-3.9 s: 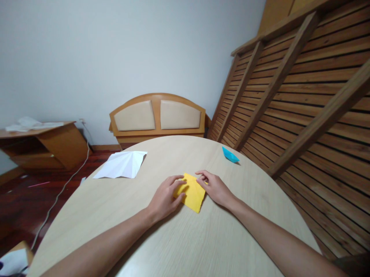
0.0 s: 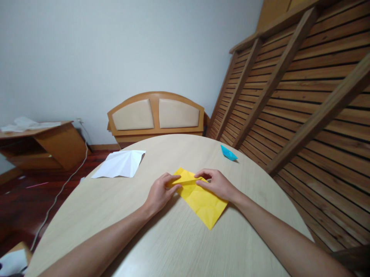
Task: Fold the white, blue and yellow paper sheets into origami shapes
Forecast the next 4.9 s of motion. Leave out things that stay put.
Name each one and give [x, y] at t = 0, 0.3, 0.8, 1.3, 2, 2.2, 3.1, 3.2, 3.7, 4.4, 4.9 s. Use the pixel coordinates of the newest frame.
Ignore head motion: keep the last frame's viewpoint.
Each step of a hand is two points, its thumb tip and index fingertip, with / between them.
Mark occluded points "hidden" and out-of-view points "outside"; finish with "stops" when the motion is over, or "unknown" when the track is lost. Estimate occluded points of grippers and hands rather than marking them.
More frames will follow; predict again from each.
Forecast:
yellow paper sheet: [198, 196] [201, 199] [203, 213] [203, 212] [204, 212] [203, 214] [196, 199] [195, 200] [190, 204] [182, 194] [179, 195]
left hand: [180, 184]/[181, 178] [178, 183]/[182, 182] [184, 190]/[187, 193] [181, 186]/[183, 190] [182, 184]/[185, 180] [183, 186]/[185, 188] [172, 175]/[174, 175] [174, 177]/[178, 172] [180, 185]/[182, 186] [177, 178]/[177, 181] [175, 179]/[174, 180]
right hand: [197, 181]/[194, 178] [196, 180]/[195, 181] [189, 189]/[189, 191] [190, 186]/[190, 188] [191, 185]/[190, 187] [189, 187]/[189, 189] [199, 178]/[198, 182] [197, 180]/[196, 184] [192, 184]/[189, 184] [192, 178]/[193, 169] [191, 182]/[190, 181]

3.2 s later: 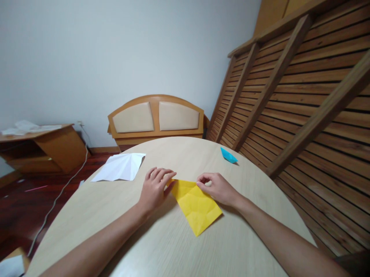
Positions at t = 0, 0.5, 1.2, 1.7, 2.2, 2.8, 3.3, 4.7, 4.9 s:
yellow paper sheet: [195, 204] [190, 208] [182, 198] [179, 199] [178, 199] [183, 205] [179, 200] [186, 203] [184, 204]
left hand: [174, 181]/[177, 176] [180, 189]/[182, 190] [177, 182]/[177, 185] [175, 183]/[174, 184] [175, 180]/[177, 183] [184, 187]/[183, 192] [178, 181]/[178, 186] [183, 199]/[189, 193] [181, 197]/[188, 192]
right hand: [197, 184]/[196, 188] [192, 187]/[189, 188] [192, 182]/[193, 172] [191, 185]/[190, 185] [186, 208]/[182, 198] [185, 191]/[185, 191] [185, 190]/[184, 183] [191, 194]/[184, 190] [185, 209]/[179, 191]

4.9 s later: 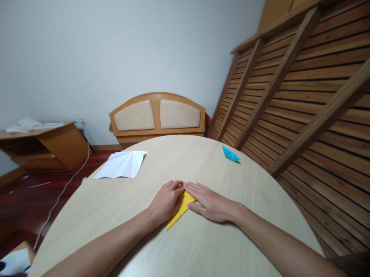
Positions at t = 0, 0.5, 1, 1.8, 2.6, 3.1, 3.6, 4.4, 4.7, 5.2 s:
yellow paper sheet: [186, 202] [186, 195] [179, 185] [179, 189] [175, 191] [178, 185] [179, 185] [181, 182] stops
left hand: [183, 195]/[190, 190] [184, 197]/[185, 180] [179, 188]/[178, 172] [175, 191]/[179, 176] [169, 204]/[176, 180] [173, 199]/[178, 183] [174, 197]/[165, 199] [175, 192]/[177, 187] stops
right hand: [187, 206]/[181, 188] [187, 210]/[184, 184] [179, 200]/[177, 176] [183, 215]/[178, 187] unknown

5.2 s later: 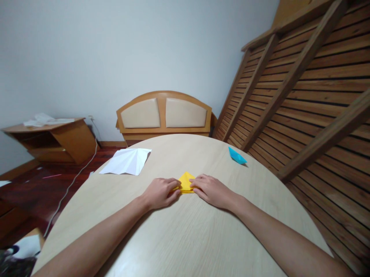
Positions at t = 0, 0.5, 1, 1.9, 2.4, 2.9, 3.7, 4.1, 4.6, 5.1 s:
yellow paper sheet: [186, 183] [185, 182] [184, 182] [190, 182] [193, 187] [195, 186] [193, 187] [193, 189] [187, 188] [187, 191]
left hand: [179, 191]/[181, 189] [180, 191]/[181, 191] [174, 184]/[178, 175] [175, 188]/[183, 176] [179, 193]/[190, 175] [182, 197]/[191, 175] [184, 201]/[192, 181] [185, 198]/[193, 188] [180, 191]/[183, 177] [182, 192]/[181, 176]
right hand: [194, 189]/[190, 190] [191, 189]/[189, 189] [192, 182]/[189, 183] [199, 175]/[196, 173] [198, 175]/[196, 174] [199, 175]/[197, 173] [203, 175]/[195, 172] [195, 177]/[191, 176] [190, 193]/[186, 180] [186, 200]/[184, 180]

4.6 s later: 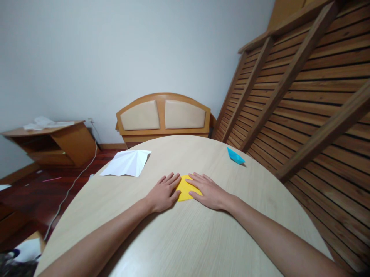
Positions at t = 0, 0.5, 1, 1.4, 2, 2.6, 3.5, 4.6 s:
left hand: [180, 192]/[183, 178] [181, 192]/[180, 176] [182, 195]/[186, 180] [183, 195]/[184, 177] [179, 191]/[184, 180] [179, 196]/[189, 188] [181, 193]/[185, 187] [174, 185]/[178, 183]
right hand: [189, 193]/[185, 180] [186, 200]/[183, 180] [188, 199]/[185, 178] [193, 191]/[189, 175] [188, 199]/[186, 179] [193, 198]/[187, 186] [194, 191]/[191, 192] [193, 191]/[186, 189]

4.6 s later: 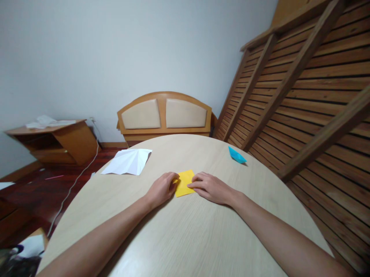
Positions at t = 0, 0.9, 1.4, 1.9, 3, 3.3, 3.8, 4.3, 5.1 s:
yellow paper sheet: [184, 183] [186, 183] [190, 183] [187, 187] [191, 190] [192, 192] stops
left hand: [175, 184]/[180, 181] [182, 191]/[187, 188] [184, 191]/[189, 188] [183, 194]/[187, 183] [186, 205]/[191, 188] [185, 209]/[193, 189] [184, 209]/[195, 189] [185, 199]/[195, 192] [185, 200]/[195, 192]
right hand: [195, 190]/[188, 188] [193, 203]/[187, 195] [201, 204]/[203, 206] unknown

